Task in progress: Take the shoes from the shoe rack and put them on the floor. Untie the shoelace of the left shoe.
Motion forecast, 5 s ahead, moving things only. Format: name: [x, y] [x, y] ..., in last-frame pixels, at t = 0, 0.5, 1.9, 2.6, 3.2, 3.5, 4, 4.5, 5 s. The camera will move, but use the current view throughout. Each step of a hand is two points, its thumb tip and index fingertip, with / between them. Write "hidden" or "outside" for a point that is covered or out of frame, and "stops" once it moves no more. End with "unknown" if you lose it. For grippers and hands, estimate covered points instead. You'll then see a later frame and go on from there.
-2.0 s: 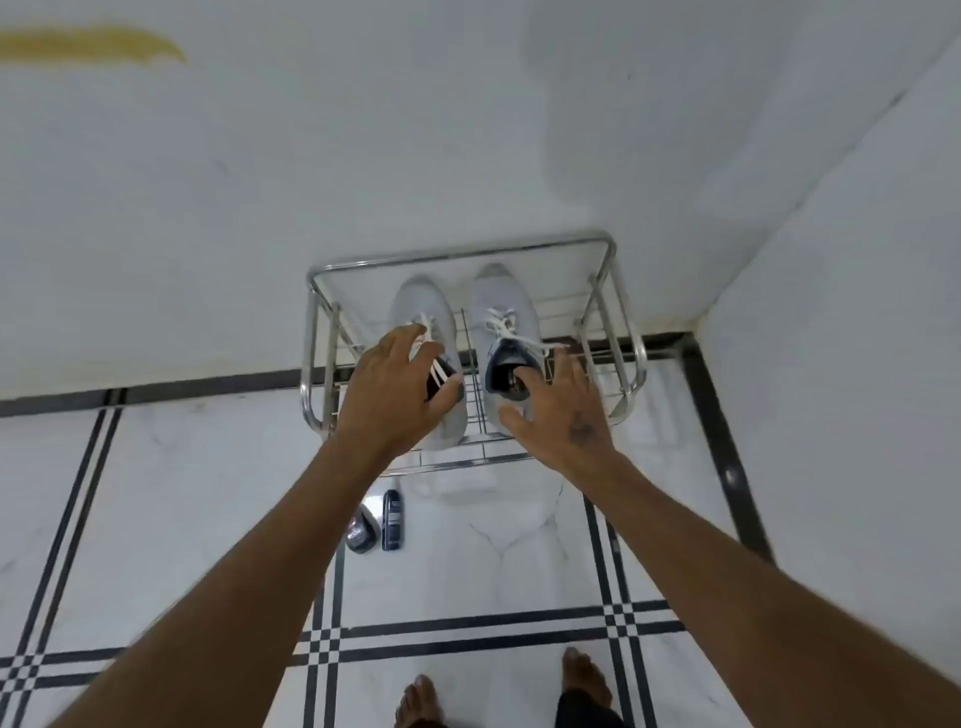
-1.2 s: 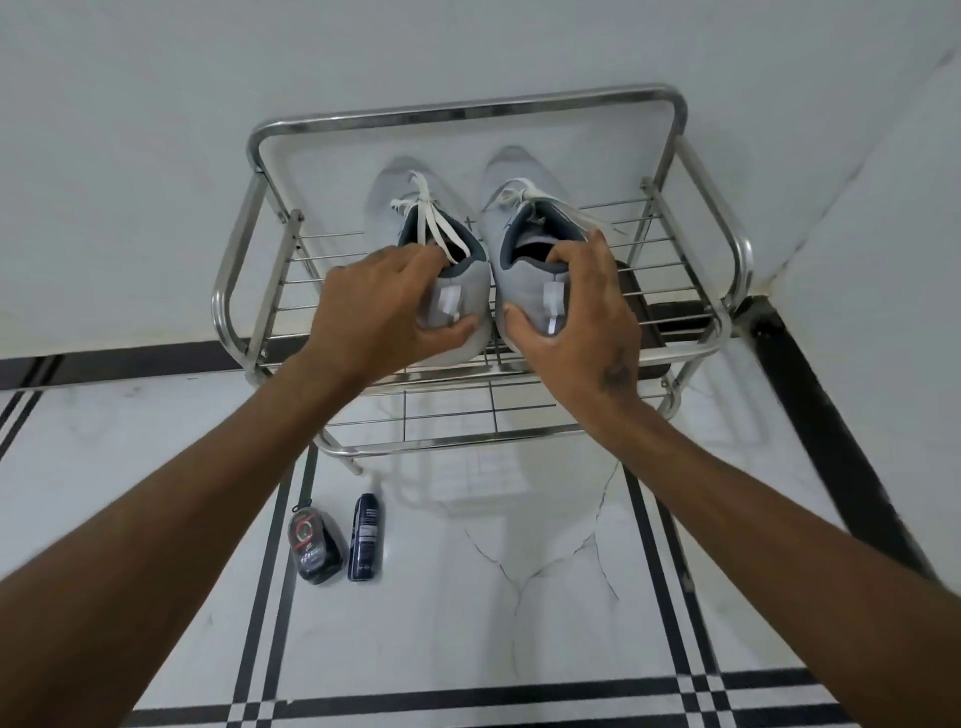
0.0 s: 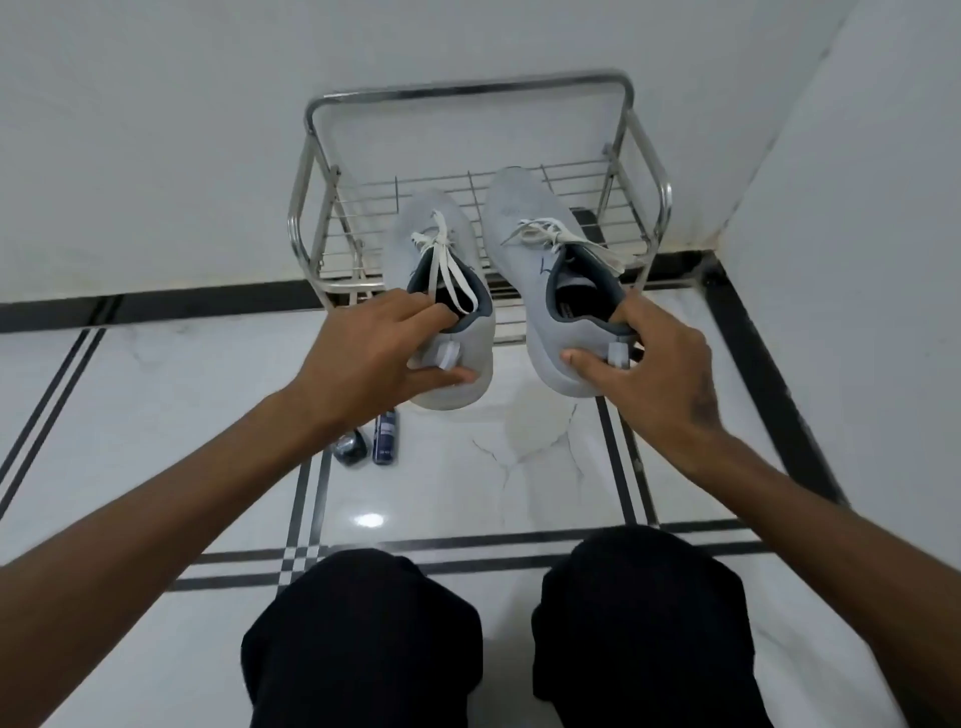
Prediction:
grey sneaker: [440, 297] [455, 446] [457, 463] [457, 471] [457, 470] [457, 470] [457, 479] [466, 476] [467, 471]
grey sneaker: [556, 281] [572, 447] [547, 446] stops
white shoelace: [440, 255] [461, 422] [458, 457] [452, 474] [453, 467] [459, 467] [460, 466] [467, 466] [470, 463]
left hand: [473, 371]/[443, 330] [453, 525]/[446, 501] [458, 475]/[447, 474] [342, 488]/[345, 493] [452, 475]/[453, 470] [458, 481]/[458, 472] [461, 482]/[451, 483] [467, 493]/[464, 483] [461, 482]/[449, 481]
right hand: [567, 352]/[603, 333] [590, 519]/[624, 497] [472, 486]/[462, 445] [469, 489]/[465, 455] [458, 476]/[458, 472] [481, 466]/[475, 456] [470, 493]/[463, 468] [477, 439]/[474, 448] [522, 465]/[504, 453]

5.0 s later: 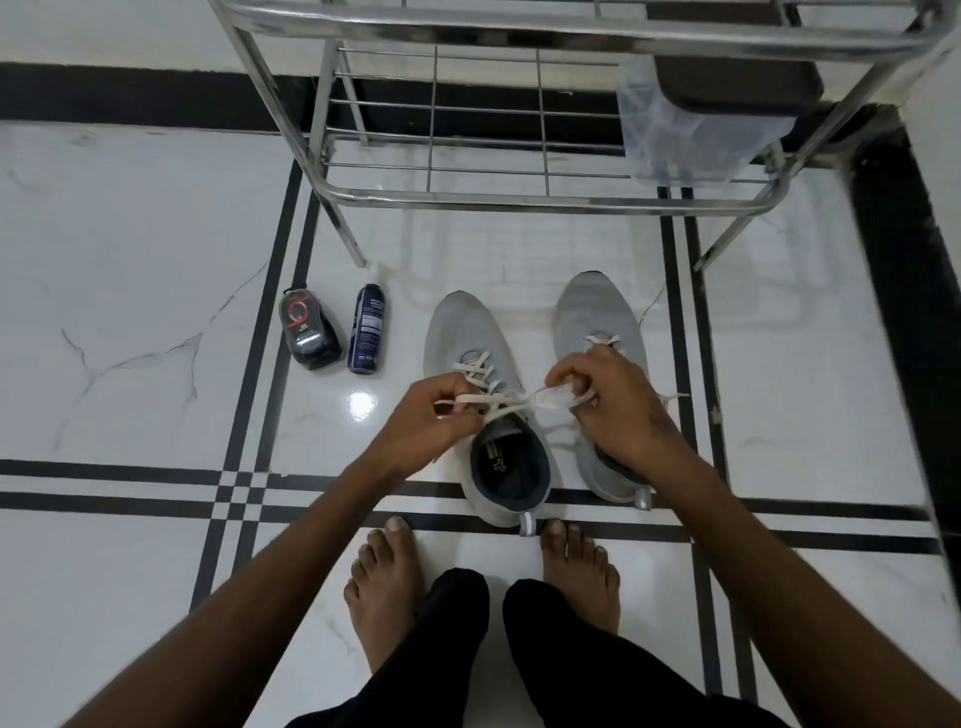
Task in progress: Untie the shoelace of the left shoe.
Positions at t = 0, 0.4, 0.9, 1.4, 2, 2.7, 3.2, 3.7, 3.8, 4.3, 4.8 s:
grey sneaker: [486, 408] [452, 413] [452, 413] [446, 413] [452, 419] [470, 421] [461, 428] stops
white shoelace: [493, 396] [463, 398] [449, 393] [450, 384] [459, 400] [461, 397] stops
left hand: [475, 422]/[458, 421] [428, 390]/[430, 370] [370, 422]/[359, 400] [448, 418]/[448, 401] [455, 415]/[449, 407] [415, 387]/[413, 392] [471, 419]/[464, 412] [473, 460]/[453, 430] [456, 448]/[456, 434] [444, 449]/[457, 406] [443, 449]/[457, 416]
right hand: [570, 407]/[545, 388] [628, 321]/[611, 327] [489, 396]/[480, 362] [454, 440]/[455, 401] [473, 431]/[479, 420] [502, 428]/[505, 431] [488, 440]/[498, 420] [472, 432]/[469, 416] [463, 432]/[468, 420] [455, 449]/[465, 439] [449, 447]/[462, 425]

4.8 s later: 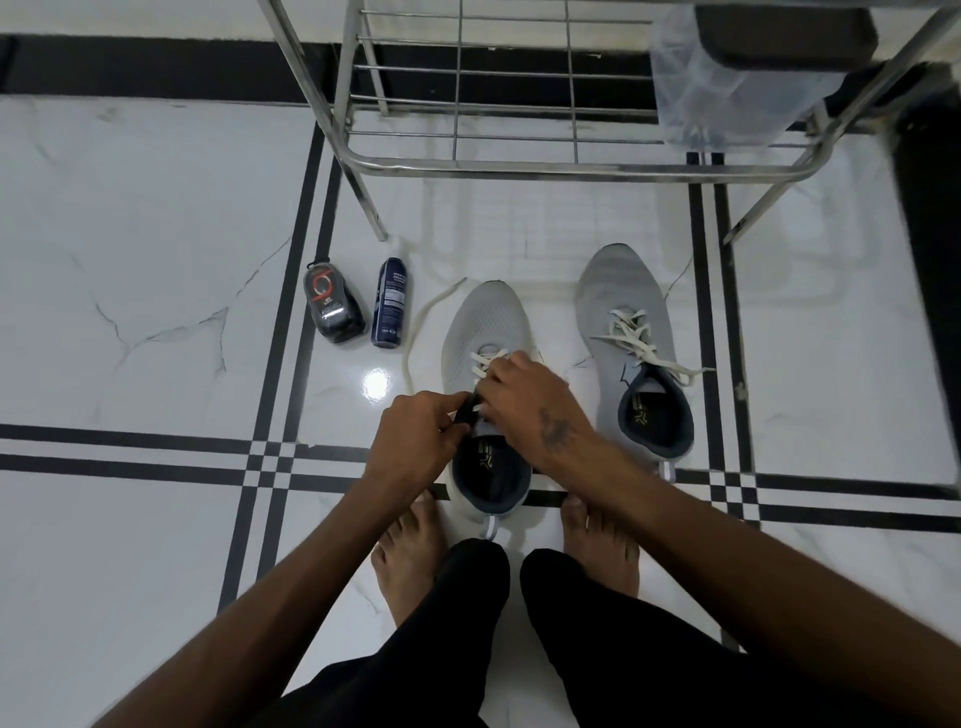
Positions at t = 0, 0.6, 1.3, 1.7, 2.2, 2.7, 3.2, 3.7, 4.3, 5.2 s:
grey sneaker: [488, 401] [490, 399] [495, 399] [498, 398] [508, 400] [507, 404] [513, 403] [493, 392] [498, 402] [496, 408]
left hand: [467, 420]/[481, 389] [486, 392]/[483, 366] [495, 385]/[495, 371] [432, 352]/[430, 339] [386, 361]/[387, 348] [446, 351]/[440, 344] [492, 412]/[496, 397] [471, 411]/[477, 405] [466, 418]/[468, 402] [462, 421]/[464, 396]
right hand: [473, 419]/[486, 397] [499, 416]/[505, 376] [518, 421]/[521, 391] [521, 417]/[522, 390] [536, 417]/[538, 387] [538, 420]/[540, 390] [515, 396]/[512, 386] [498, 385]/[494, 362] [499, 387]/[494, 362] [570, 329]/[572, 341]

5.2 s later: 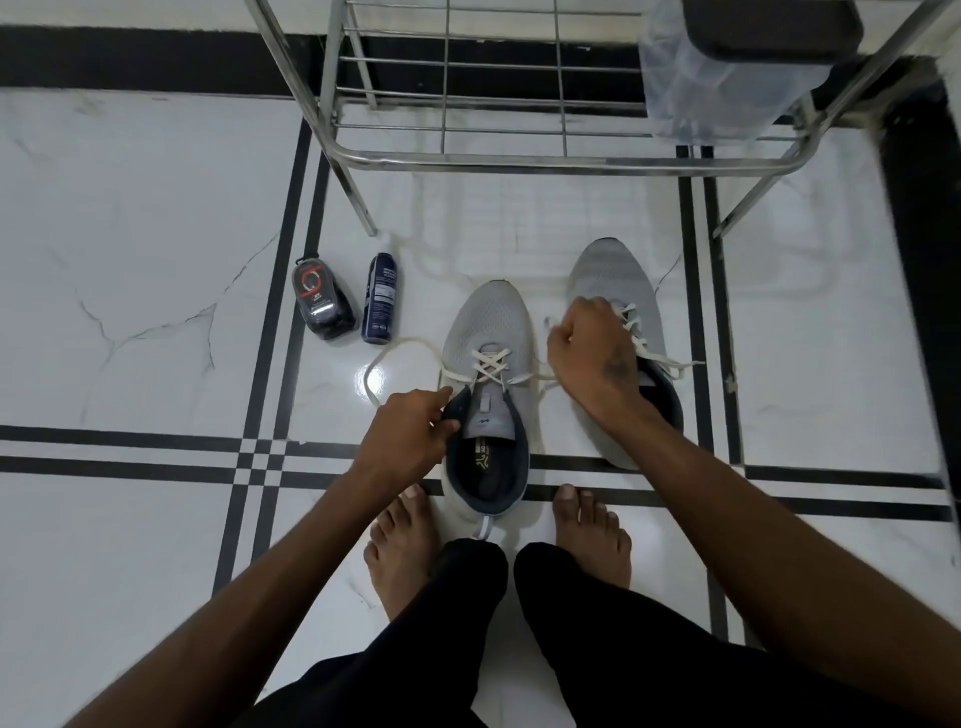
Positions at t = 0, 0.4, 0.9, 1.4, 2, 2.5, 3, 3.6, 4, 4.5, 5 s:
white shoelace: [490, 368] [495, 369] [484, 368] [470, 367] [475, 364] [474, 361] [479, 363] [472, 368] [472, 373] [484, 377] [490, 367]
left hand: [454, 416]/[456, 391] [495, 376]/[492, 358] [461, 354]/[466, 330] [401, 354]/[401, 337] [412, 353]/[418, 335] [412, 351]/[414, 349] [440, 340]/[433, 339] [469, 399]/[452, 427] [470, 396]/[452, 421] [470, 400]/[450, 427] [468, 401]/[445, 430]
right hand: [561, 323]/[563, 335] [499, 407]/[509, 363] [515, 403]/[519, 385] [528, 400]/[539, 394] [529, 396]/[541, 388] [533, 394]/[543, 389] [536, 396]/[545, 390] [511, 352]/[517, 355] [492, 375]/[491, 362] [502, 382]/[500, 365] [496, 367]/[496, 353]

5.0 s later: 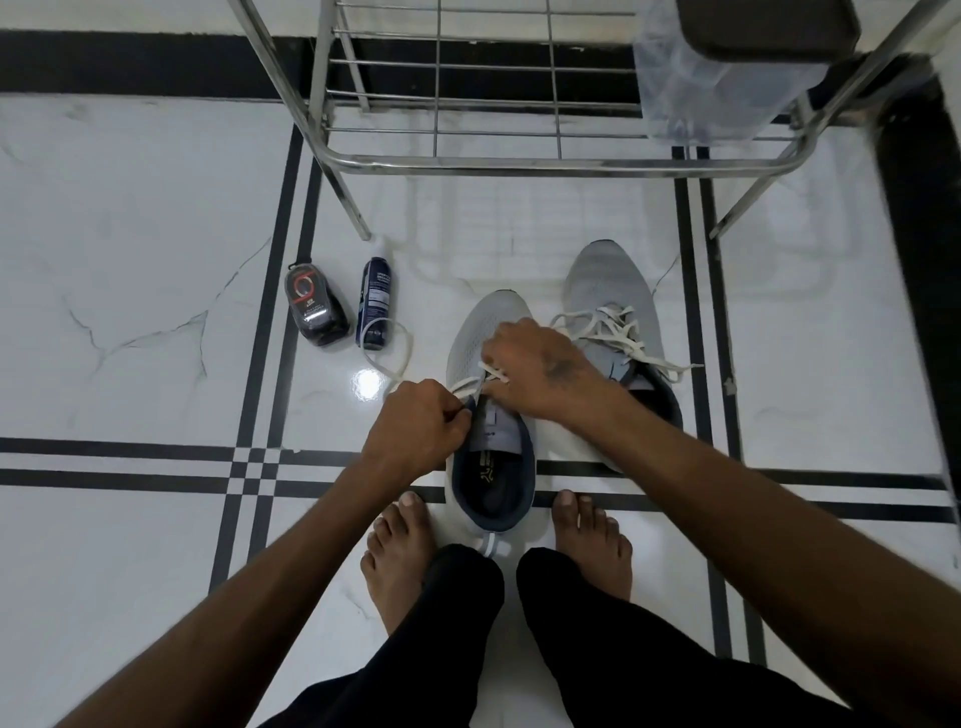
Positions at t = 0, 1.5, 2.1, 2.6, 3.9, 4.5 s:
left hand: [465, 408]/[441, 439] [455, 347]/[457, 345] [392, 345]/[395, 343] [420, 351]/[417, 347] [453, 412]/[444, 426] [449, 410]/[441, 428]
right hand: [493, 373]/[493, 359] [522, 404]/[532, 400] [525, 400]/[533, 399] [520, 402]/[529, 401] [526, 339]/[533, 344] [541, 317]/[546, 315]

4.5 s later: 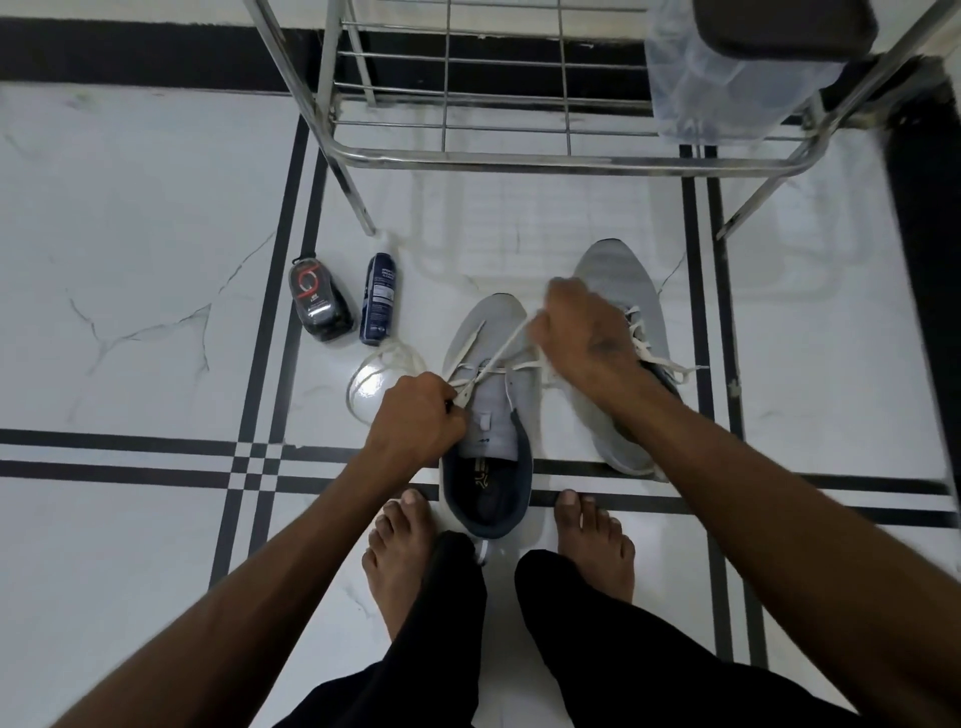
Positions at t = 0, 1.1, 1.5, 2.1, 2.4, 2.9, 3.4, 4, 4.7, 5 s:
white shoelace: [486, 368] [495, 374] [483, 376] [472, 370] [444, 371] [447, 372] [391, 385] [373, 385] [361, 379] [347, 385]
left hand: [452, 408]/[443, 425] [455, 408]/[448, 425] [452, 411]/[445, 423] [461, 370]/[458, 368] [401, 380]/[402, 378] [423, 371]/[423, 371] [454, 378]/[459, 376] [456, 379]/[464, 373] [402, 372]/[409, 367] [477, 384]/[480, 367]
right hand: [546, 315]/[551, 313] [560, 330]/[553, 335] [512, 366]/[501, 363] [505, 395]/[498, 360] [520, 394]/[515, 373] [529, 399]/[519, 382] [524, 402]/[506, 357] [524, 405]/[504, 365] stops

